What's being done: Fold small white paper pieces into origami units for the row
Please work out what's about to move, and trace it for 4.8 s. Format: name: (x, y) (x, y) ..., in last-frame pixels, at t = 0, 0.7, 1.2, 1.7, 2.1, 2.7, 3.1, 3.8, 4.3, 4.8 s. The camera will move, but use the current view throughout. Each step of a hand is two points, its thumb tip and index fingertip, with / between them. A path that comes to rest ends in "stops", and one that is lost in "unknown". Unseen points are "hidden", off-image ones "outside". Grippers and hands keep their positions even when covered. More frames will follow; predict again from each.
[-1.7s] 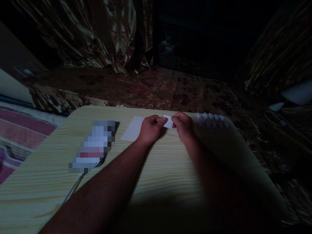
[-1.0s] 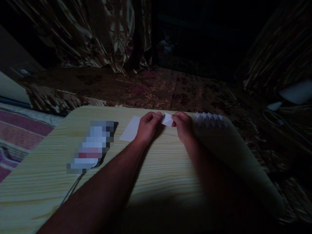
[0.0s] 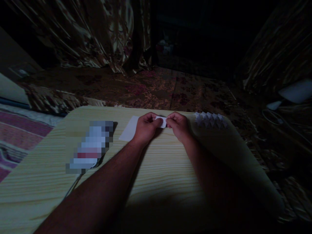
small white folded paper: (162, 122) (158, 120) (156, 119) (156, 119) (155, 119) (154, 119) (156, 123) (157, 121) (157, 121) (162, 123)
left hand: (163, 120)/(160, 120) (161, 118)/(159, 119) (161, 119)/(160, 120) (164, 121)/(161, 122) (163, 122)/(160, 121) (161, 121)/(159, 120) (152, 112)/(156, 113) (163, 120)/(161, 122) (163, 121)/(159, 123) (160, 115)/(160, 121)
right hand: (167, 120)/(168, 120) (165, 122)/(165, 122) (164, 123)/(163, 124) (164, 123)/(165, 124) (163, 124)/(163, 125) (163, 124)/(163, 125) (163, 125)/(163, 126) (163, 123)/(165, 125) (162, 123)/(164, 126) (165, 118)/(167, 122)

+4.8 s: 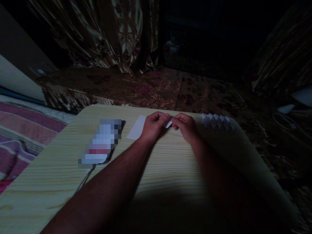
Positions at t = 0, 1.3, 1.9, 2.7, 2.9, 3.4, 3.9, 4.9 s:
left hand: (168, 115)/(167, 121) (165, 117)/(165, 114) (166, 118)/(166, 115) stops
right hand: (172, 119)/(174, 122) (171, 122)/(170, 116) (173, 118)/(172, 119) (165, 126)/(169, 116) (168, 121)/(170, 115) (173, 119)/(171, 116) (175, 120)/(171, 118) (172, 118)/(171, 120)

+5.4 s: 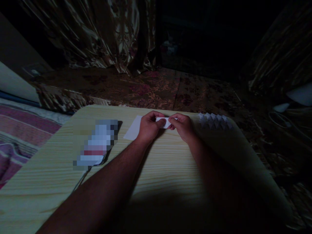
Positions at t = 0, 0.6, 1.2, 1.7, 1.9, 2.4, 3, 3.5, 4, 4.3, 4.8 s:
small white folded paper: (166, 122) (164, 121) (165, 122) (165, 120) (165, 121) (164, 122) (165, 122) (165, 117) (164, 116) (164, 116) (169, 122)
right hand: (169, 119)/(168, 120) (170, 120)/(169, 121) (171, 119)/(171, 120) (177, 115)/(177, 116) (172, 118)/(171, 117) (170, 122)/(170, 122) (173, 117)/(173, 116) (173, 116)/(173, 117) (172, 116)/(173, 117) (169, 118)/(171, 117) (171, 118)/(170, 115)

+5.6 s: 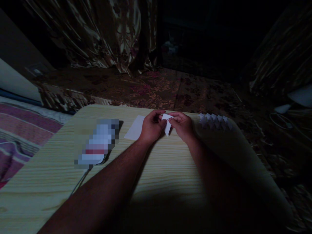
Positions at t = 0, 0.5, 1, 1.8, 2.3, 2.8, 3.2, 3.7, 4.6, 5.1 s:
left hand: (168, 121)/(166, 113) (168, 121)/(166, 113) (165, 116)/(165, 115) (169, 121)/(167, 114) (168, 122)/(169, 119) (170, 123)/(171, 119) (170, 122)/(171, 117) (170, 121)/(169, 119) (170, 122)/(166, 118) (167, 119)/(164, 116)
right hand: (170, 119)/(169, 116) (170, 119)/(169, 116) (167, 120)/(167, 116) (171, 116)/(169, 117) (171, 117)/(171, 115) (173, 117)/(172, 116) (175, 119)/(174, 117) (177, 115)/(174, 114) (170, 118)/(171, 122) (168, 122)/(168, 124)

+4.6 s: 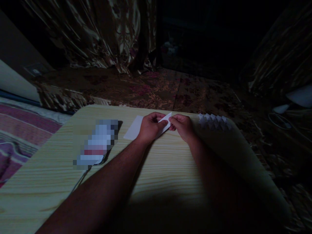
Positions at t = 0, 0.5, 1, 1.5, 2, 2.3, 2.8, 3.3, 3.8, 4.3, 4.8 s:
small white folded paper: (166, 122) (163, 122) (163, 124) (163, 128) (162, 131) (161, 132) (163, 131) (162, 132) (163, 125) stops
left hand: (169, 122)/(166, 118) (166, 119)/(163, 116) (166, 118)/(164, 122) (166, 119)/(164, 121) (165, 119)/(162, 120) (164, 119)/(161, 118) (164, 119)/(163, 119) (158, 115)/(157, 116) (165, 119)/(163, 120) stops
right hand: (170, 119)/(170, 123) (167, 122)/(168, 124) (168, 122)/(169, 124) (167, 123)/(169, 125) (166, 126)/(168, 128) (166, 128)/(168, 129) (166, 127)/(168, 128) (166, 127)/(167, 129) (168, 122)/(169, 121) stops

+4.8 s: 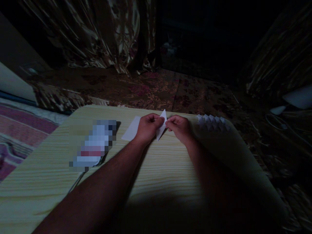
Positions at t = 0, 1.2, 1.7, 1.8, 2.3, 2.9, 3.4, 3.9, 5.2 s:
small white folded paper: (162, 125) (161, 123) (161, 123) (161, 123) (161, 123) (161, 124) (163, 125) (162, 127) (159, 132)

